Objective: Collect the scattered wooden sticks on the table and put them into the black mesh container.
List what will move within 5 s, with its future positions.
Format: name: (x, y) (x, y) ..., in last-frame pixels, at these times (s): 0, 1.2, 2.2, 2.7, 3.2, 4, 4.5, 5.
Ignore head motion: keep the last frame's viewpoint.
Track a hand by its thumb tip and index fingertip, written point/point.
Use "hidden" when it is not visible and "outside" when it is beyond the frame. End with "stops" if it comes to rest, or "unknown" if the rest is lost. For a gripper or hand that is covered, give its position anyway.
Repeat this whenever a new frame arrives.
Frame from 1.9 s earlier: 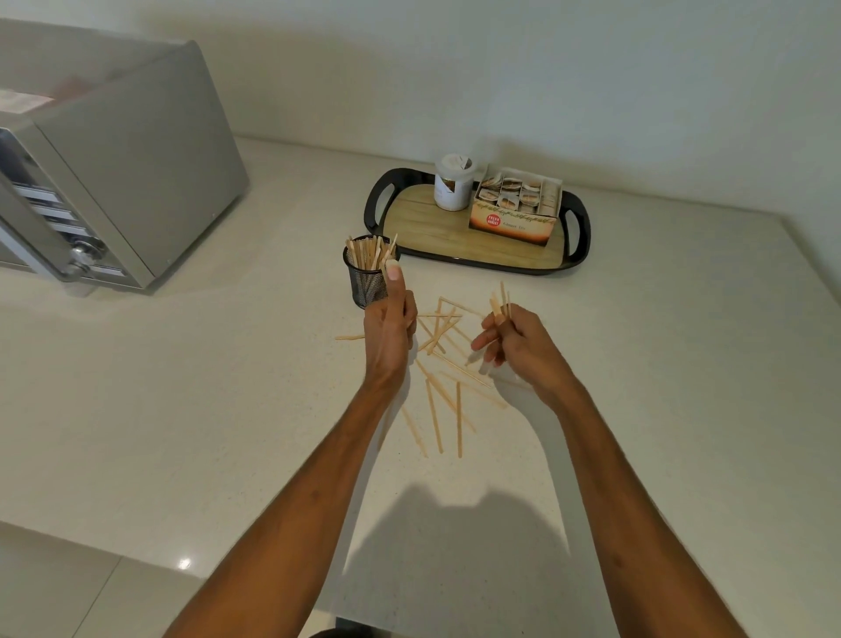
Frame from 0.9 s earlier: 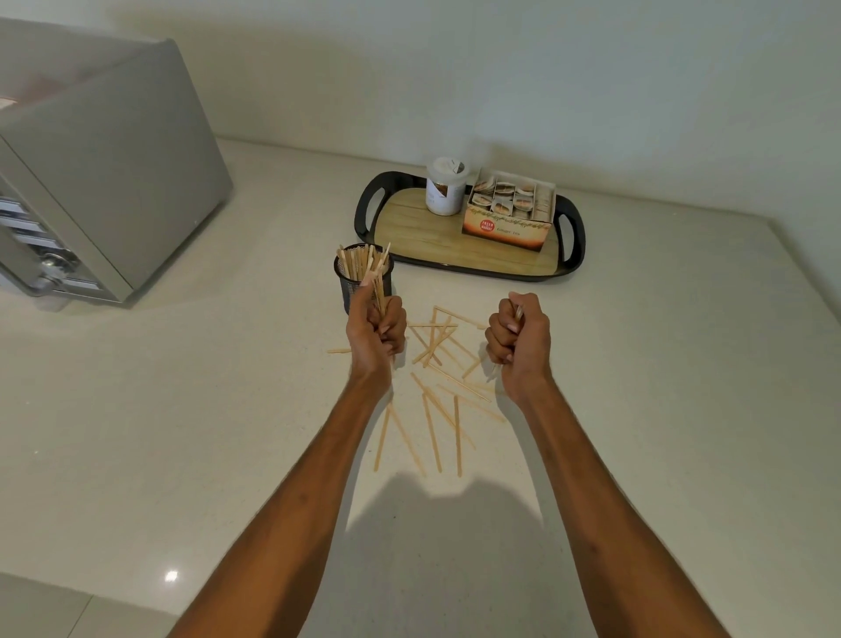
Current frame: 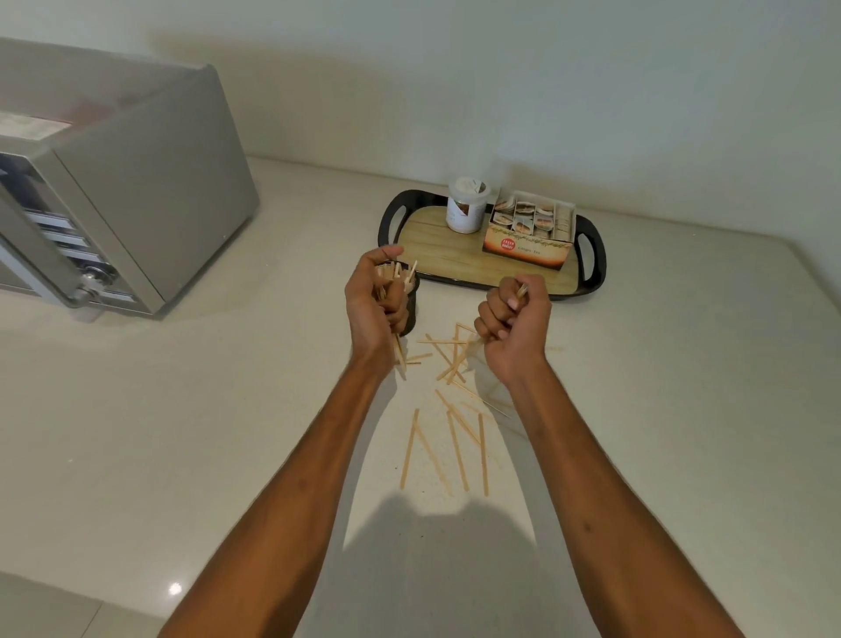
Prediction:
bunch of wooden sticks: (393, 329) (384, 259) hidden hidden hidden hidden hidden hidden
bunch of wooden sticks: (515, 300) (403, 272) hidden hidden hidden hidden hidden hidden
bunch of wooden sticks: (452, 442) (452, 442) (452, 442) (463, 440) (468, 441) (464, 415) (476, 425) (456, 390)
bunch of wooden sticks: (455, 357) (455, 357) (455, 357) (455, 355) (476, 370) (496, 408) (497, 405) (478, 388)
left hand: (378, 276)/(404, 261) (363, 221)/(382, 211) (394, 373)/(388, 354) (468, 404)/(417, 381) (462, 399)/(428, 375) (473, 427)/(434, 402) (477, 437)/(439, 405) (454, 421)/(438, 392)
right hand: (510, 280)/(513, 307) (416, 221)/(393, 232) (540, 355)/(529, 349) (457, 338)/(474, 337) (491, 369)/(489, 359) (523, 422)/(528, 389) (519, 420)/(528, 404) (496, 404)/(504, 382)

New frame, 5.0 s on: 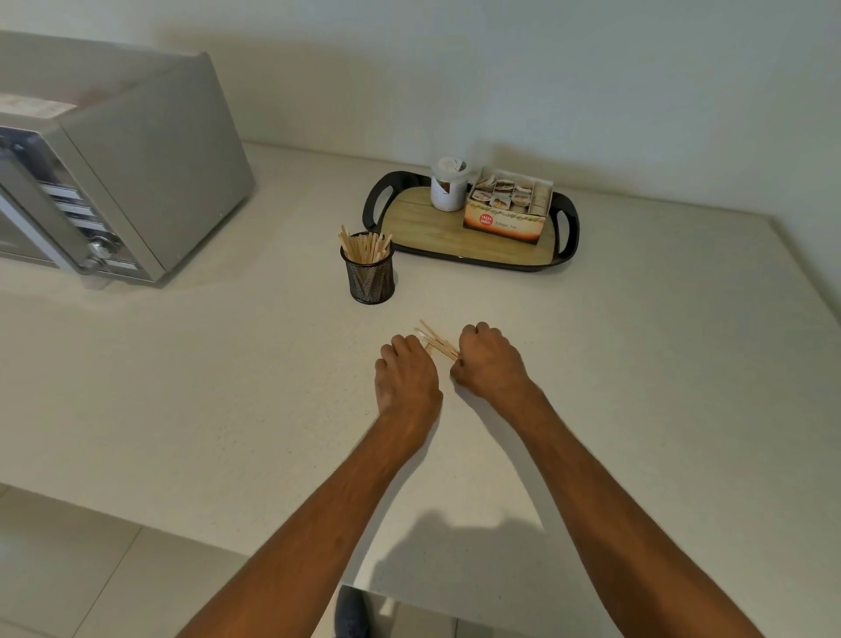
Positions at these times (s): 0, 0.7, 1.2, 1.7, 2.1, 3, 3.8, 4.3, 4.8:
bunch of wooden sticks: (427, 350) (421, 338) (404, 299) (383, 279) (397, 305) (424, 353) (422, 355) (420, 352) (410, 304)
bunch of wooden sticks: (447, 347) (445, 340) (483, 301) (498, 296) (474, 307) (455, 338) (452, 343) (480, 324) (503, 338)
single wooden stick: hidden hidden (461, 354) (461, 354) (461, 354) (447, 351) (441, 353) hidden hidden
left hand: (423, 376)/(409, 350) (415, 356)/(407, 336) (402, 306)/(416, 300) (374, 262)/(392, 294) (421, 291)/(415, 341) (417, 359)/(408, 343) (413, 351)/(403, 339) (411, 350)/(400, 342) (419, 296)/(428, 305)
right hand: (463, 362)/(471, 342) (458, 356)/(460, 337) (491, 322)/(478, 324) (496, 306)/(480, 296) (485, 323)/(474, 333) (460, 348)/(471, 342) (458, 348)/(472, 352) (475, 319)/(474, 346) (493, 311)/(489, 335)

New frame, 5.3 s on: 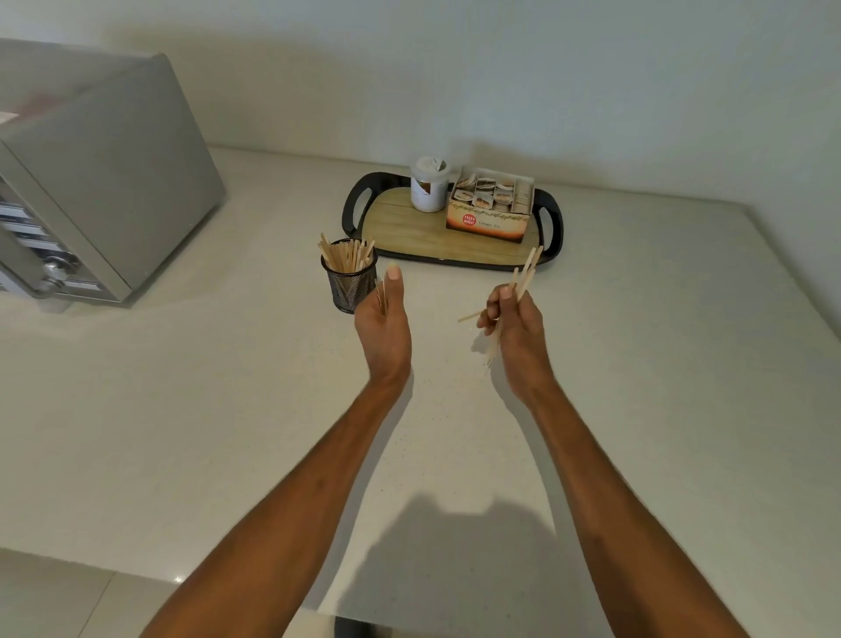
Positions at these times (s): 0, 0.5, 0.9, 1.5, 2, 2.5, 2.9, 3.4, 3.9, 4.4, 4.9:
bunch of wooden sticks: (381, 296) (398, 315) (406, 318) (418, 322) (350, 244) (302, 207) (312, 212) (344, 250) hidden hidden hidden
bunch of wooden sticks: (516, 296) (497, 309) (486, 300) (484, 287) (476, 225) (348, 154) (348, 191) (359, 244) hidden hidden hidden
single wooden stick: (477, 314) (469, 333) (463, 321) (495, 307) (495, 307) (495, 307) (495, 307) (495, 307) (488, 310) (481, 313) (479, 312)
left hand: (391, 274)/(399, 306) (413, 290)/(410, 331) (396, 278)/(402, 328) (396, 294)/(436, 314) (322, 212)/(354, 263) (284, 186)/(317, 222) (295, 197)/(331, 217) (297, 202)/(332, 206) (320, 208)/(330, 186) (458, 318)/(466, 309) (419, 337)/(430, 328)
right hand: (505, 289)/(487, 303) (487, 310)/(474, 298) (472, 302)/(456, 300) (468, 282)/(449, 275) (464, 219)/(448, 244) (338, 158)/(332, 186) (339, 196)/(335, 214) (366, 204)/(352, 217) (427, 219)/(414, 212) (501, 313)/(492, 306) (493, 313)/(498, 311)

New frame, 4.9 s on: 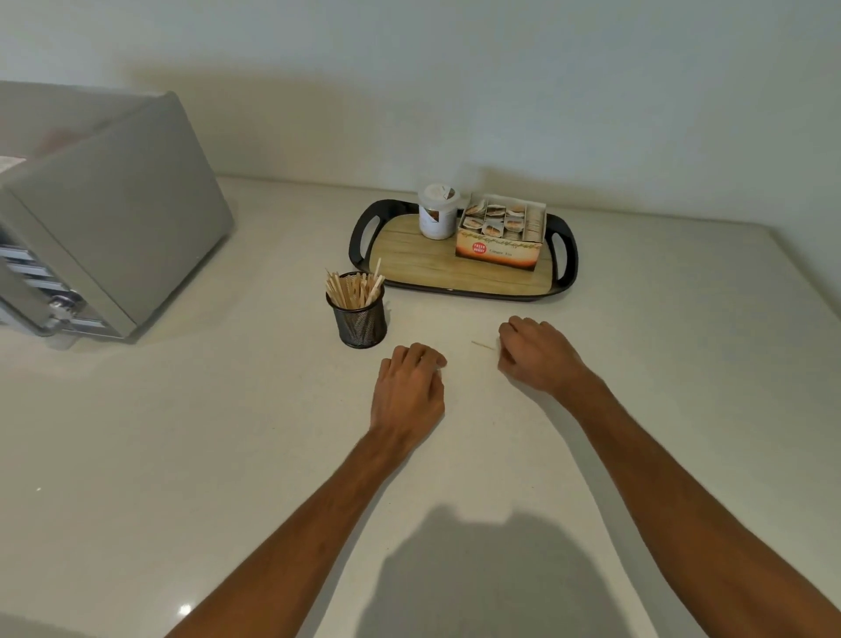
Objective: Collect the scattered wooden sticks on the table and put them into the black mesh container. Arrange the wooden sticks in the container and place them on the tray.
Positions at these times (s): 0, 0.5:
single wooden stick: (491, 346) (401, 257)
left hand: (429, 375)/(440, 365) (359, 343)/(369, 317)
right hand: (506, 348)/(512, 346) (403, 258)/(400, 254)

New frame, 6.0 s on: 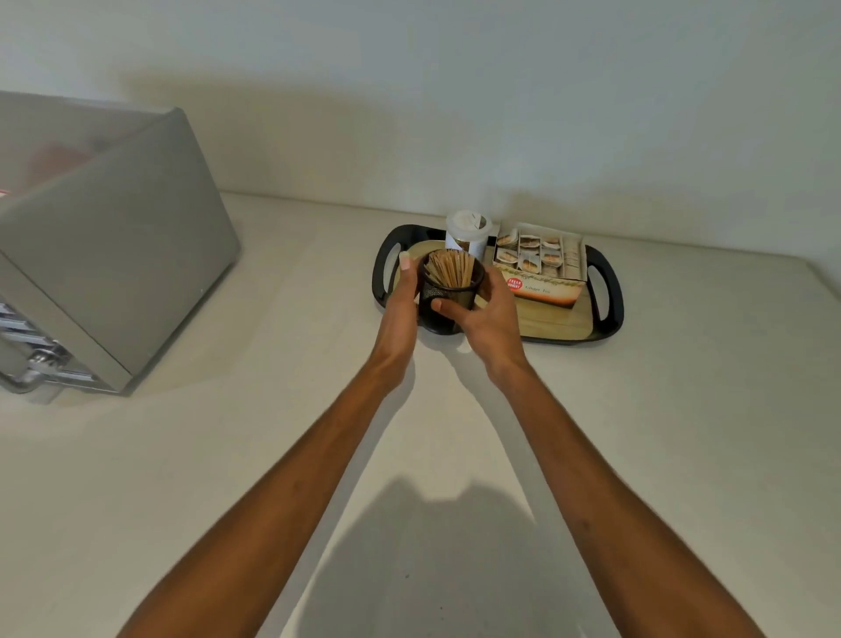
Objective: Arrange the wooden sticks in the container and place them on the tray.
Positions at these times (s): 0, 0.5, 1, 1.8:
black mesh container: (449, 292) (435, 279) (432, 281) (426, 263)
left hand: (409, 260)/(445, 257) (401, 252)/(430, 255) (396, 298)/(391, 284) (423, 377)/(405, 342)

